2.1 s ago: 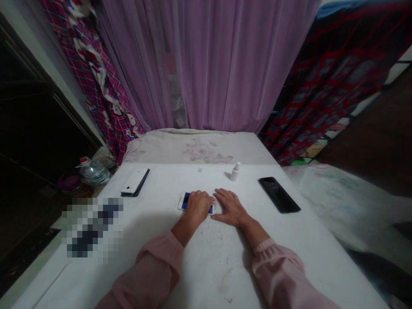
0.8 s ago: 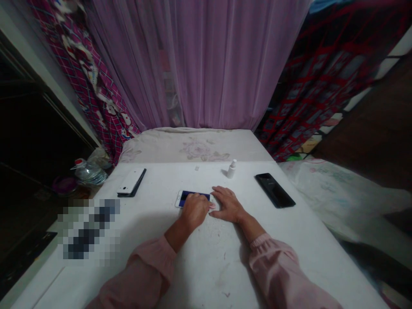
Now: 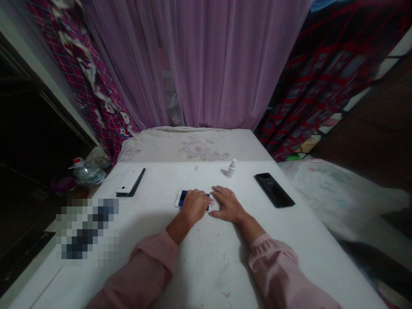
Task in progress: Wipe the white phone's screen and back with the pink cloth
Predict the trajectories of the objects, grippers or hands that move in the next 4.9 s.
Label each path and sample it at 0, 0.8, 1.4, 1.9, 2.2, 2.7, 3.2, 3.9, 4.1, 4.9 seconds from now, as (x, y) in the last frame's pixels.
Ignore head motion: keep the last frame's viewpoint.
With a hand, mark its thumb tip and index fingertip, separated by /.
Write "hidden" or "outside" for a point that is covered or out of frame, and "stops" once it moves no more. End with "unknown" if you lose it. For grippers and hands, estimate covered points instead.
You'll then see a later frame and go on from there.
small pink cloth: (211, 202) (210, 198) (211, 204) (210, 207) (212, 202) (211, 201) (211, 205) (208, 198) (208, 201) (185, 192)
left hand: (210, 201)/(212, 202) (211, 198)/(211, 200) (209, 205)/(212, 205) (210, 206)/(213, 207) (210, 202)/(213, 203) (210, 202)/(212, 203) (210, 206)/(212, 207) (206, 199)/(209, 199) (206, 203)/(208, 201) (186, 191)/(186, 194)

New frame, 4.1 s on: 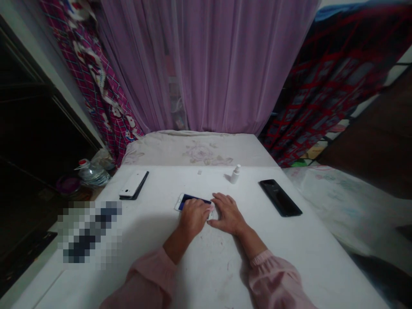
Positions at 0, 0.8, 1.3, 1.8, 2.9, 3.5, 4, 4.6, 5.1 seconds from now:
white phone with dark blue screen: (195, 206) (196, 206) (196, 207) (198, 206) (198, 206) (197, 206) (204, 210) (207, 208) (202, 205)
small pink cloth: (212, 207) (188, 197) (203, 200) (198, 199) (184, 193) (187, 197) (192, 199) (195, 197) (188, 199)
left hand: (210, 209)/(212, 207) (190, 196)/(189, 198) (202, 200)/(202, 202) (195, 200)/(196, 200) (184, 192)/(183, 195) (188, 196)/(188, 199) (192, 198)/(193, 200) (196, 196)/(195, 198) (187, 199)/(189, 201)

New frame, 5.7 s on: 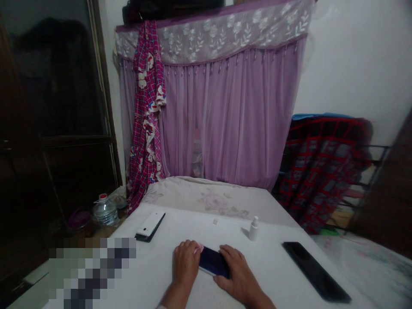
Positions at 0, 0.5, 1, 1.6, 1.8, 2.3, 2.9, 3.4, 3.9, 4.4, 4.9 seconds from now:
small pink cloth: (200, 248) (200, 245) (206, 249) (210, 250) (201, 245) (204, 247) (209, 249) (199, 245) (217, 258) (219, 260) (202, 251)
left hand: (198, 249)/(200, 251) (199, 245)/(200, 249) (205, 249)/(205, 251) (208, 250)/(209, 251) (200, 245)/(201, 246) (205, 247)/(205, 249) (208, 250)/(209, 251) (199, 245)/(199, 248) (216, 258)/(216, 261) (217, 261)/(217, 263) (201, 253)/(201, 255)
right hand: (218, 278)/(218, 251) (218, 278)/(218, 252) (218, 277)/(218, 253) (218, 278)/(218, 252) (218, 278)/(218, 252) (218, 278)/(218, 253) (217, 278)/(218, 252) (230, 286)/(231, 256) stops

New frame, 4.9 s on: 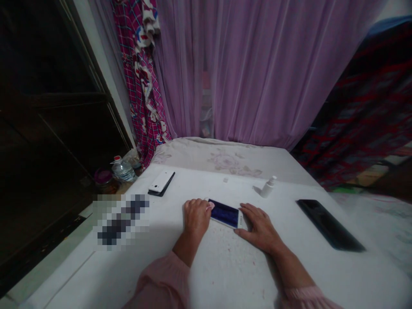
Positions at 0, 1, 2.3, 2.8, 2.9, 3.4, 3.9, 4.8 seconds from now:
small pink cloth: (211, 205) (207, 205) (205, 208) (216, 213) (206, 208) (217, 214) (222, 217) (215, 211)
left hand: (210, 207)/(210, 208) (207, 206)/(208, 208) (205, 208)/(205, 210) (214, 214)/(214, 215) (207, 209)/(206, 210) (216, 214)/(215, 215) (221, 217)/(221, 218) (214, 210)/(215, 213)

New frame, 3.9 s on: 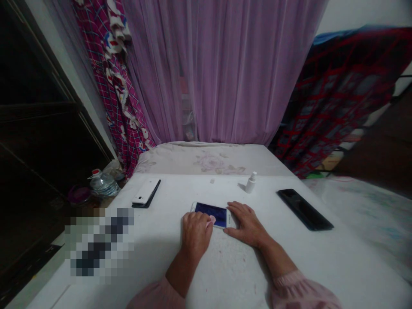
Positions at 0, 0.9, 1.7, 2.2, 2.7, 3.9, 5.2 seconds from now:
small pink cloth: (212, 220) (205, 214) (190, 210) (211, 215) (201, 208) (205, 207) (208, 206)
left hand: (211, 220)/(211, 221) (204, 213)/(205, 217) (193, 208)/(192, 211) (210, 220)/(215, 211) (197, 211)/(203, 205) (206, 212)/(209, 209) (206, 210)/(211, 206)

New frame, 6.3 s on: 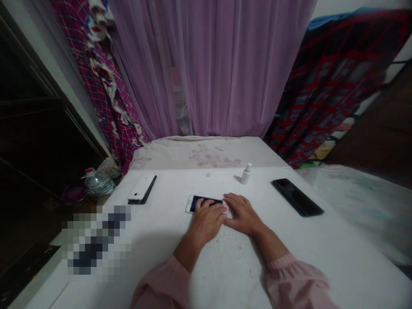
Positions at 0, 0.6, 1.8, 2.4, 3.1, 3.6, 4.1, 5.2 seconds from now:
small pink cloth: (225, 208) (215, 209) (208, 203) (197, 199) (197, 198) (199, 199) (211, 207) (204, 196)
left hand: (224, 214)/(230, 208) (210, 213)/(218, 209) (205, 207)/(211, 204) (193, 201)/(199, 198) (194, 201)/(199, 197) (197, 202)/(202, 198) (210, 209)/(213, 207) (204, 197)/(206, 197)

